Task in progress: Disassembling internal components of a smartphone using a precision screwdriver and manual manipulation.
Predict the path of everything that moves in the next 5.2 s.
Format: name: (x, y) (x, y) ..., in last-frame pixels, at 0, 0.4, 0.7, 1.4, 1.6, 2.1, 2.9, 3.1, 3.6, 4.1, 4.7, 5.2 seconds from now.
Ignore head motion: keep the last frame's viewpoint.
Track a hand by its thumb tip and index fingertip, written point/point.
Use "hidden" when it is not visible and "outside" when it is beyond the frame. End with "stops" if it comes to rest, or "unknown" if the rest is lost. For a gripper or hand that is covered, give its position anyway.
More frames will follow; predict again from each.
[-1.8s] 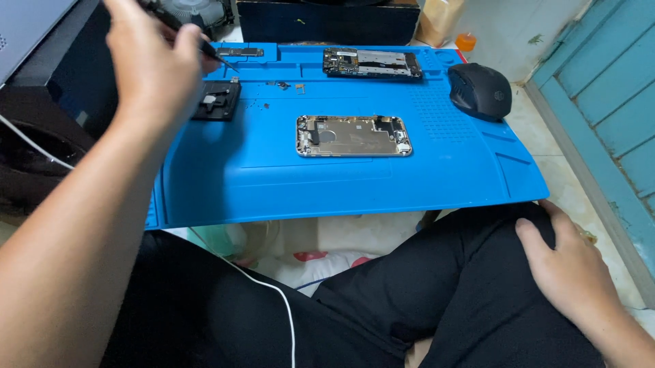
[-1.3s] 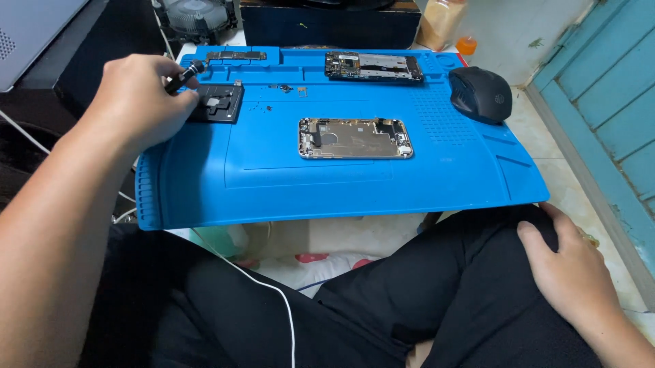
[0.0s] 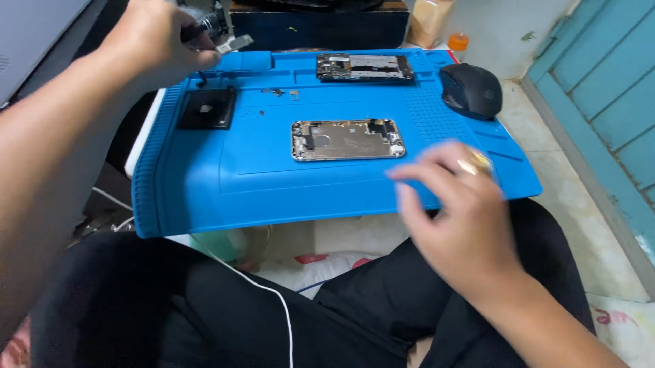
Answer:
black precision screwdriver: (200, 28) (170, 63) (206, 64) (261, 81) (264, 80) (263, 81) (238, 138) (240, 135) (161, 166) (136, 206) (147, 204) (150, 203)
narrow phone logic board: (230, 45) (201, 78) hidden hidden hidden hidden (200, 83) stops
left hand: (212, 59)/(205, 47) (190, 86)/(181, 80) (218, 83)/(215, 74) (266, 103)/(245, 106) (271, 103)/(248, 103) (267, 102)/(245, 100) (288, 149)/(274, 152) (290, 149)/(275, 148) (189, 162)/(203, 161) (161, 194)/(169, 181) (171, 191)/(180, 179) (175, 192)/(185, 179)
right hand: (409, 182)/(395, 176) (321, 154)/(317, 108) (330, 163)/(318, 121) (343, 165)/(327, 132) (343, 165)/(327, 132) (349, 163)/(328, 126) (293, 158)/(287, 151) (303, 157)/(301, 155) (361, 249)/(356, 253) (327, 302)/(315, 294) (322, 290)/(328, 281) (325, 289)/(325, 280)

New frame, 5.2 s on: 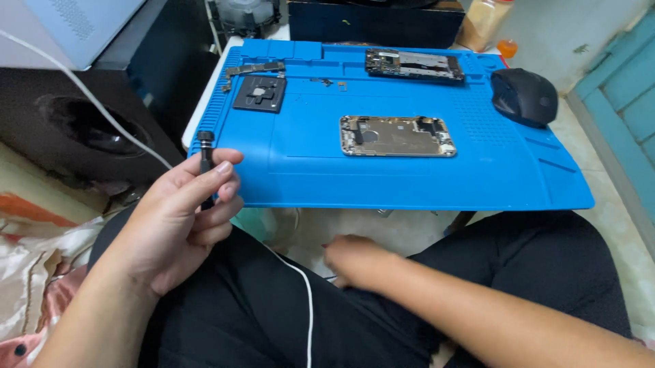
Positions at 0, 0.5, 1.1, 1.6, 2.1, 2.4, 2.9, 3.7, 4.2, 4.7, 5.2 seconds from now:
black precision screwdriver: (207, 176) (200, 179) (201, 183) (204, 181) (208, 191) (205, 190) (314, 180) (317, 158) (330, 115) (344, 104) (344, 116)
tiny metal bracket: hidden hidden hidden hidden hidden hidden hidden (361, 163) (387, 116) (382, 122) (374, 139)
left hand: (229, 168)/(239, 157) (218, 166)/(230, 157) (219, 165)/(230, 155) (217, 161)/(232, 154) (203, 147)/(227, 165) (205, 147)/(227, 167) (344, 178)/(335, 213) (354, 158)/(350, 187) (367, 112)/(371, 147) (372, 112)/(359, 152) (370, 125)/(359, 161)
right hand: (346, 283)/(347, 274) (334, 283)/(337, 272) (388, 365)/(333, 305) (361, 277)/(366, 289) (348, 285)/(338, 290) (344, 274)/(334, 271) (335, 206)/(346, 184) (362, 167)/(361, 166) (393, 118)/(390, 118) (382, 128)/(390, 122) (374, 142)/(376, 137)

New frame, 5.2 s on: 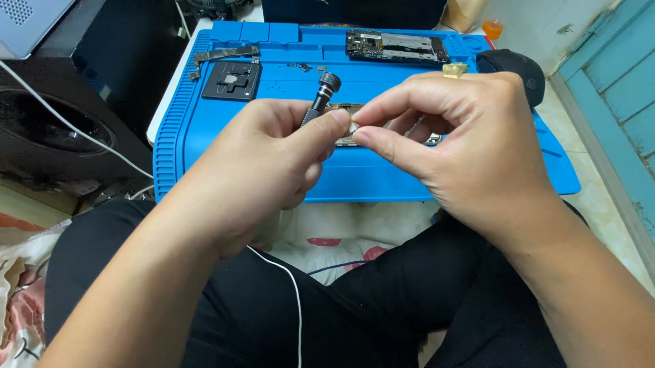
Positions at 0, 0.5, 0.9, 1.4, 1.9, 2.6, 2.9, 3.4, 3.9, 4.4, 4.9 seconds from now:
black precision screwdriver: (319, 102) (220, 61) (223, 61) (223, 59) (235, 63) (289, 86) (272, 76) (237, 62) (237, 62) (237, 62) (274, 49)
open silver phone housing: (374, 126) (374, 126) (374, 126) (374, 126) (374, 126) (374, 126) (374, 126) (374, 126) (374, 126) (374, 126) (360, 115)
tiny metal bracket: (353, 128) (344, 105) (327, 113) (323, 114) (322, 108) (335, 91) (334, 98) (325, 112) (324, 113) (327, 112) hidden
left hand: (348, 112)/(338, 152) (251, 62)/(245, 80) (251, 61)/(244, 78) (249, 61)/(243, 81) (270, 69)/(267, 83) (330, 93)/(329, 104) (305, 82)/(309, 104) (266, 70)/(270, 78) (266, 70)/(270, 78) (266, 70)/(270, 78) (287, 62)/(304, 77)
right hand: (353, 131)/(355, 126) (345, 104)/(349, 107) (326, 117)/(331, 116) (321, 116)/(325, 113) (321, 106)/(326, 108) (333, 89)/(344, 95) (333, 92)/(340, 97) (326, 109)/(331, 108) (325, 110)/(330, 110) (330, 112)/(333, 110) (327, 140)/(324, 120)

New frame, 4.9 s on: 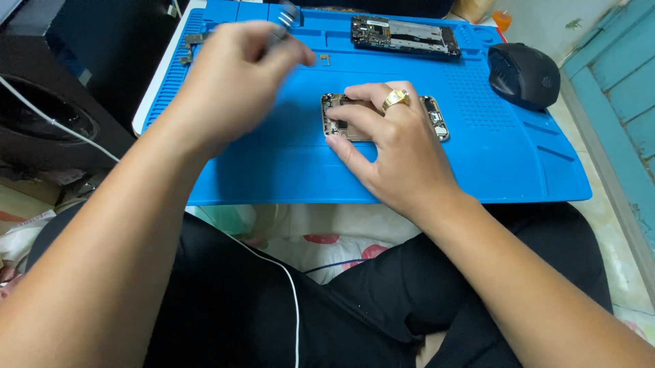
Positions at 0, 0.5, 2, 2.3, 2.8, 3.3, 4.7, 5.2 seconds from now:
black precision screwdriver: (277, 33) (263, 19) (282, 82) (282, 79) (281, 79) (282, 79) (322, 38) (344, 36)
left hand: (291, 48)/(309, 66) (276, 36)/(297, 53) (296, 74)/(284, 70) (300, 75)/(292, 71) (302, 75)/(292, 71) (300, 77)/(289, 69) (334, 60)/outside (342, 40)/outside
right hand: (333, 136)/(329, 115) (333, 134)/(329, 119) (334, 121)/(334, 111) (337, 115)/(334, 111) (339, 115)/(335, 111) (341, 116)/(335, 110) (335, 131)/(330, 114) (336, 130)/(332, 116)

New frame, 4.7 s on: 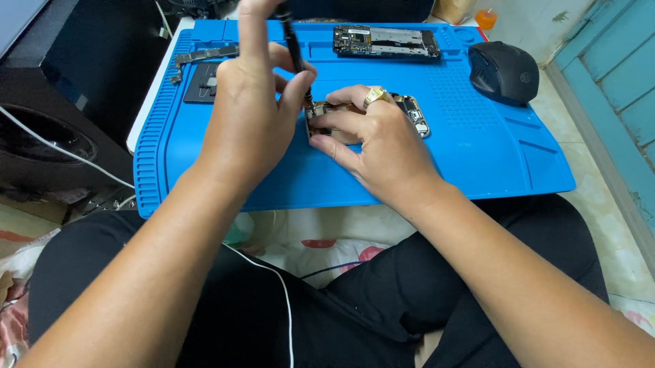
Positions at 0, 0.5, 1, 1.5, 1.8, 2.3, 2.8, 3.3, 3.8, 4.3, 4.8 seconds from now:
black precision screwdriver: (294, 51) (313, 48) (311, 50) (313, 48) (310, 47) (312, 48) (322, 50) (312, 52) (302, 49) (261, 59) (276, 62)
left hand: (308, 71)/outside (313, 52)/outside (311, 27)/(307, 1) (313, 26)/(306, 2) (312, 37)/outside (312, 39)/outside (320, 45)/outside (309, 46)/outside (309, 61)/(286, 3) (271, 57)/(228, 15) (284, 58)/(253, 34)

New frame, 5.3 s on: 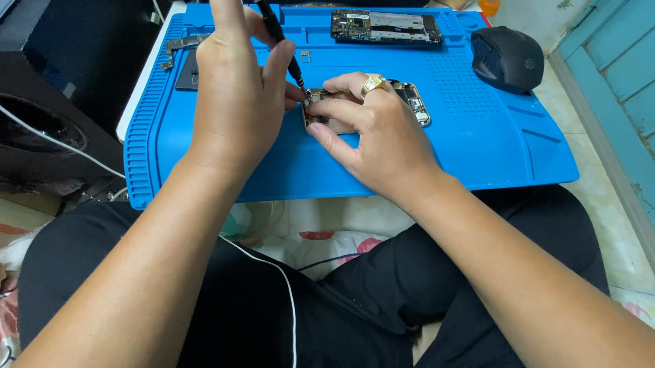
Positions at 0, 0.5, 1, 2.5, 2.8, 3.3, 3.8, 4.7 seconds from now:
black precision screwdriver: (281, 43) (306, 38) (308, 32) (212, 11) (159, 16) (169, 12) outside (323, 69)
narrow phone logic board: (184, 43) (184, 43) (184, 43) hidden (209, 38) (211, 36) (233, 14) (360, 92)
left hand: (289, 40)/(266, 22) (307, 35)/(297, 22) (319, 7)/(306, 11) outside (187, 39)/(167, 10) (188, 42)/(174, 30) (212, 20)/(205, 10) (336, 98)/(323, 76)
right hand: (312, 125)/(308, 110) (312, 124)/(307, 108) (312, 124)/(310, 106) (316, 125)/(311, 111) (315, 125)/(310, 104) (319, 121)/(311, 103) (407, 83)/(387, 72) (399, 96)/(393, 69)

